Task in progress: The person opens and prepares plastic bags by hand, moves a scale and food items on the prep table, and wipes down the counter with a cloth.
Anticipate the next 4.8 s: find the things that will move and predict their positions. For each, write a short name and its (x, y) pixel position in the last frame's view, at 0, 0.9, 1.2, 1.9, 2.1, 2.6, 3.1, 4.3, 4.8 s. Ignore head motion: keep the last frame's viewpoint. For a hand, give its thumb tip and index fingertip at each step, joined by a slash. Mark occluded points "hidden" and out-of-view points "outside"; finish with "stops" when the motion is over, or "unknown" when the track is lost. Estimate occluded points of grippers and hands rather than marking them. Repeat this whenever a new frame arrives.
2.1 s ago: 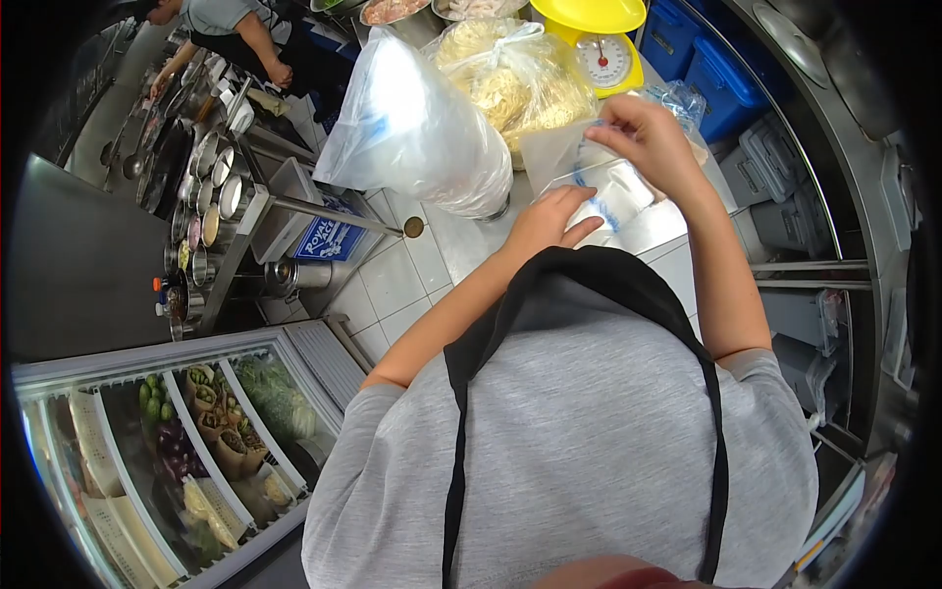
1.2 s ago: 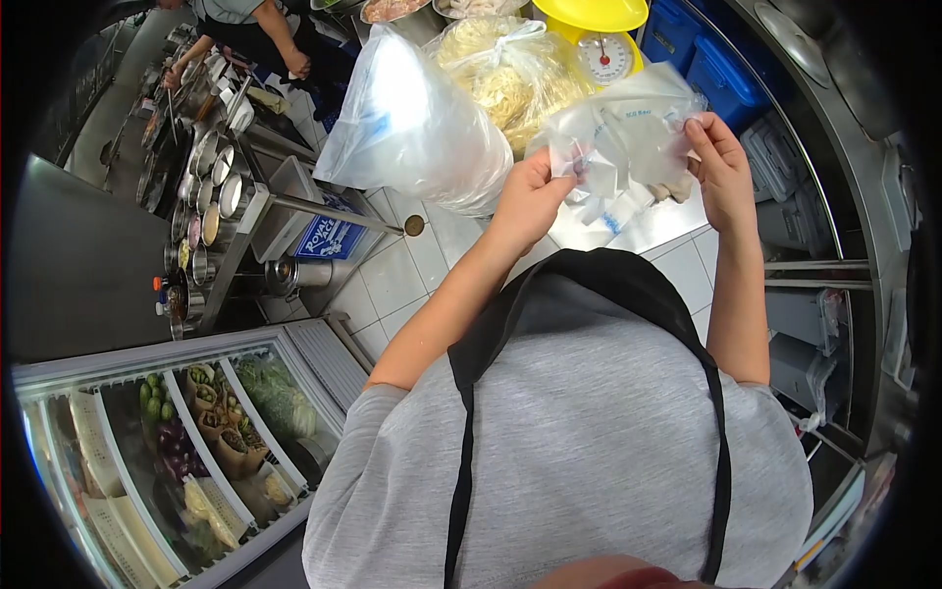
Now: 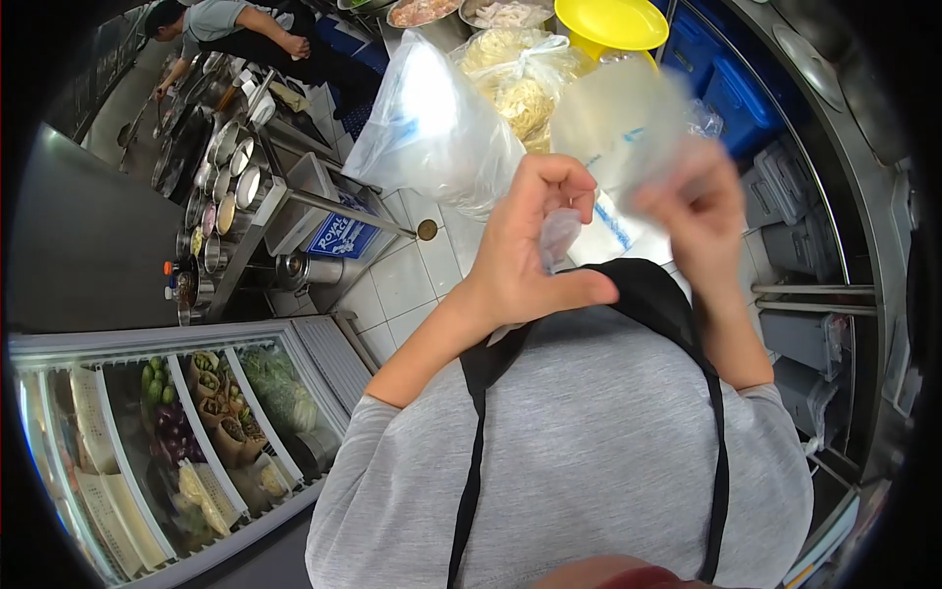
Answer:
clear plastic bag with blue print: (618, 133) (248, 63) (403, 95) (428, 112) (416, 109) (437, 119) (437, 128) (445, 126) (445, 126)
left hand: (616, 274)/(582, 186) (238, 161)/(200, 128) (431, 171)/(399, 144) (466, 212)/(435, 185) (457, 217)/(410, 173) (479, 219)/(424, 161) (483, 203)/(439, 161) (584, 175)/(576, 150) (596, 199)/(587, 183)
right hand: (641, 194)/(664, 190) (451, 108)/(450, 17) (482, 167)/(479, 118) (516, 202)/(520, 169) (514, 209)/(515, 158) (494, 200)/(499, 103) (461, 186)/(461, 88) (621, 187)/(624, 183) (608, 206)/(615, 194)

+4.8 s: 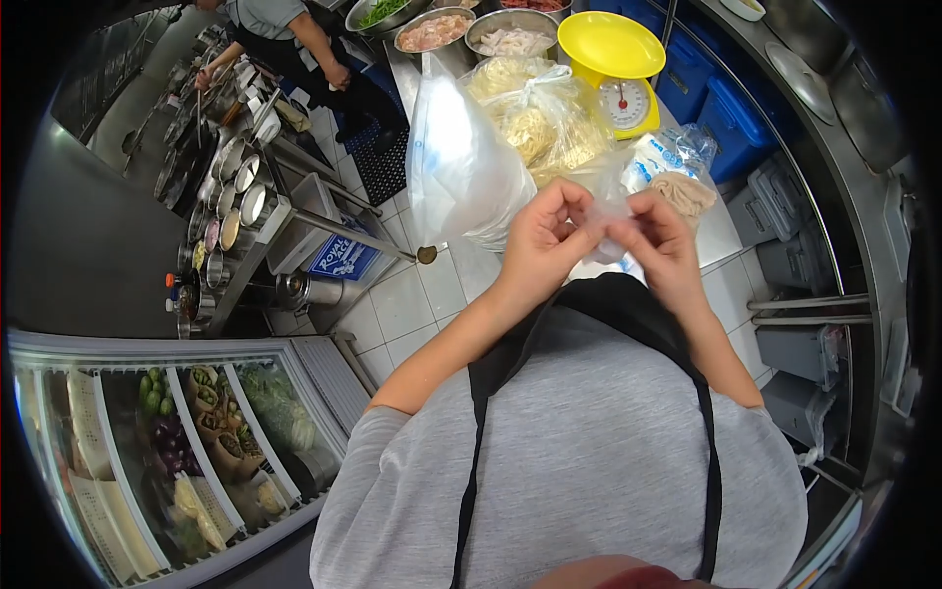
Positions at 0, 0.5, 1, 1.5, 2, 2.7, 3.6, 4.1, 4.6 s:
clear plastic bag with blue print: (603, 221) (614, 184) (357, 87) (415, 138) (442, 167) (450, 169) (472, 162) (452, 149) (462, 158)
left hand: (599, 225)/(591, 210) (503, 171)/(509, 147) (386, 158)/(370, 120) (456, 217)/(438, 184) (472, 244)/(456, 205) (487, 245)/(465, 229) (515, 215)/(454, 168) (517, 198)/(433, 126) (519, 204)/(467, 162)
right hand: (610, 231)/(617, 220) (763, 279)/(727, 291) (515, 151)/(516, 94) (498, 217)/(509, 188) (517, 236)/(536, 198) (524, 221)/(533, 194) (498, 197)/(493, 136) (448, 136)/(441, 89) (493, 178)/(497, 132)

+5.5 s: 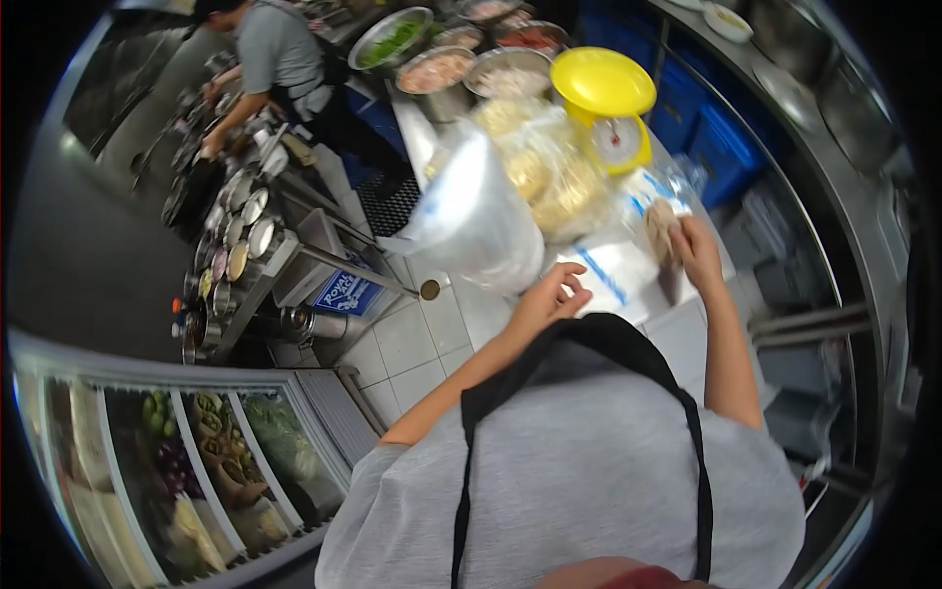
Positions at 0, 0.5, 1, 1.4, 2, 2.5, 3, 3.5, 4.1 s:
clear plastic bag with blue print: hidden hidden (607, 260) (607, 265) (616, 269) (639, 220) (619, 249) (514, 258) (460, 190)
beige cloth: (662, 231) (680, 221) (646, 226) stops
left hand: (586, 295)/(582, 274) (592, 294)/(586, 278) (589, 258)/(582, 261) (602, 281)/(591, 274) (594, 230)/(587, 234) (624, 260)/(611, 242) (563, 247)/(553, 237) (472, 357)/(481, 352) (444, 255)/(418, 210)
right hand: (670, 231)/(673, 231) (693, 202)/(701, 226) (619, 257)/(633, 269) (617, 255)/(623, 267) (636, 248)/(632, 251) (659, 217)/(648, 206) (706, 222)/(681, 244) (603, 366)/(630, 309) (512, 253)/(523, 213)

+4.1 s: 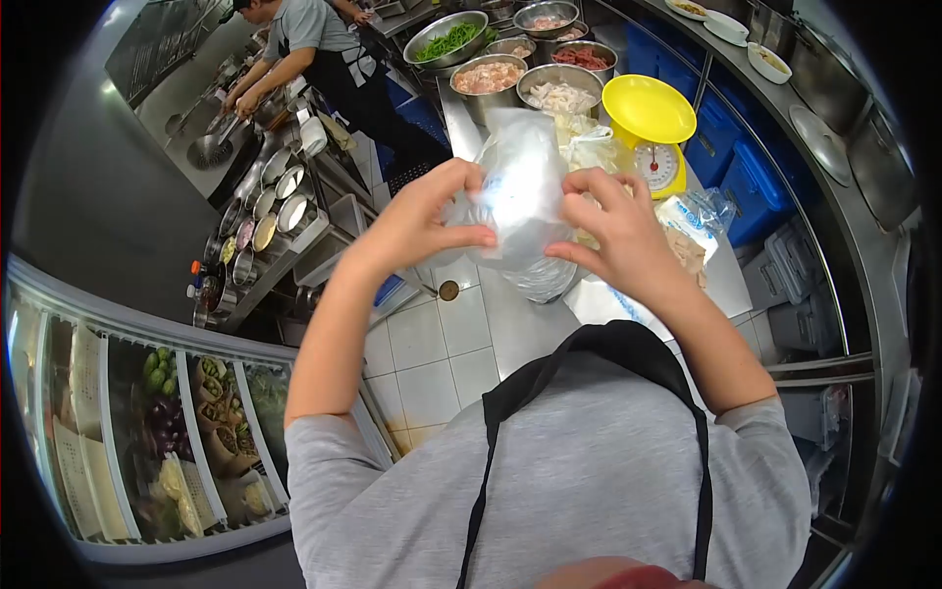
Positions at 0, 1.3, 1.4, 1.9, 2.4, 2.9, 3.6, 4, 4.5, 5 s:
clear plastic bag with blue print: (518, 188) (513, 191) (531, 186) (533, 174) (524, 194) (540, 206) (530, 208) (538, 197) stops
clear plastic bag with blue print: hidden hidden hidden (514, 326) (511, 327) (449, 311) (472, 328) (493, 342) (640, 258) (659, 248)
left hand: (494, 248)/(474, 202) (506, 268)/(488, 239) (506, 264)/(492, 240) (482, 247)/(485, 240) (501, 265)/(495, 252) (526, 278)/(488, 227) (525, 263)/(516, 235) (432, 335)/(473, 268) (614, 316)/(587, 212) (618, 273)/(632, 262)
right hand: (558, 256)/(574, 219) (549, 295)/(561, 275) (551, 302)/(561, 287) (591, 204)/(594, 155) (571, 268)/(583, 212) (566, 254)/(565, 196) (540, 269)/(557, 193) (563, 351)/(568, 288) (655, 272)/(662, 268) (697, 201)/(725, 181)

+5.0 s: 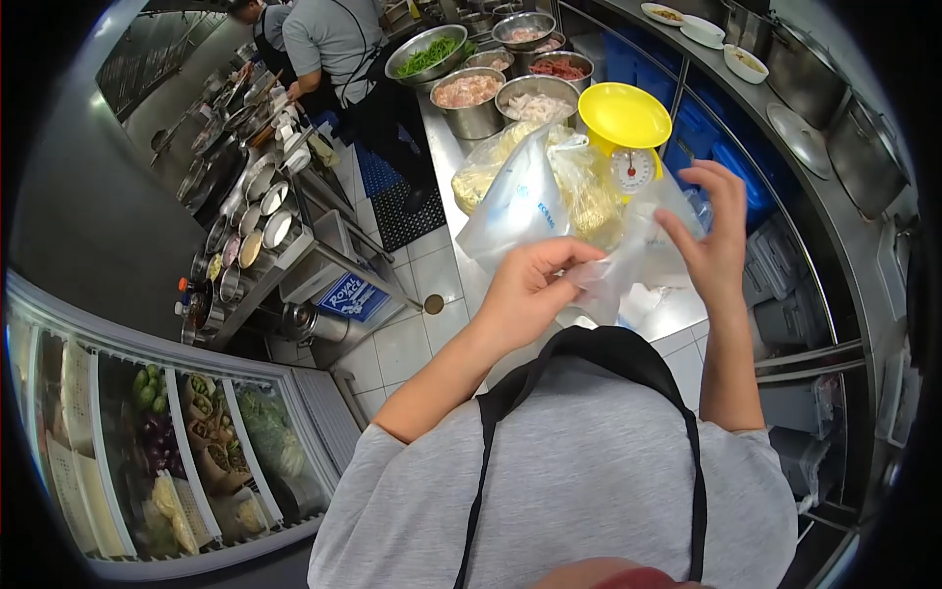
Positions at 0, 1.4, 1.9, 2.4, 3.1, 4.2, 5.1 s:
clear plastic bag with blue print: (633, 247) (562, 253) (520, 164) (508, 199) (532, 208) (511, 208) (513, 224)
left hand: (594, 273)/(607, 262) (491, 211)/(490, 191) (495, 249)/(486, 197) (504, 273)/(492, 248) (529, 293)/(501, 241) (572, 258)/(478, 172) (543, 255)/(520, 228)
right hand: (669, 200)/(696, 179) (618, 369)/(628, 320) (531, 274)/(548, 227) (539, 276)/(547, 267) (561, 276)/(569, 229) (513, 228)/(510, 158) (556, 293)/(568, 236)

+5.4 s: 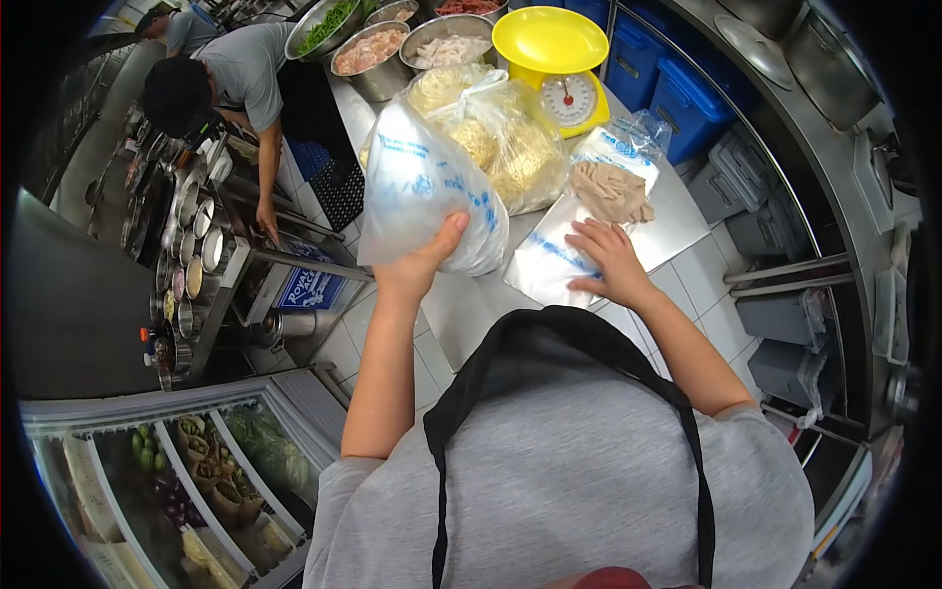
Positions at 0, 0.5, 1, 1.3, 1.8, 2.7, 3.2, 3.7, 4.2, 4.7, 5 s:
clear plastic bag with blue print: (556, 258) (560, 259) (552, 228) (560, 213) (575, 185) hidden hidden hidden hidden hidden hidden
left hand: (465, 218)/(438, 201) (464, 217)/(433, 197) (562, 332)/(555, 307) (574, 279)/(572, 228) (590, 229)/(567, 197) (566, 253)/(557, 241) (554, 261)/(542, 244) (554, 229)/(540, 229) (547, 245)/(533, 244) (545, 240)/(534, 234) (544, 244)/(532, 236)
right hand: (574, 279)/(576, 243) (588, 244)/(587, 237) (569, 220)/(578, 219) (577, 199)/(577, 194) (606, 171)/(608, 178) (542, 259)/(544, 249) (533, 238)/(536, 235) unknown

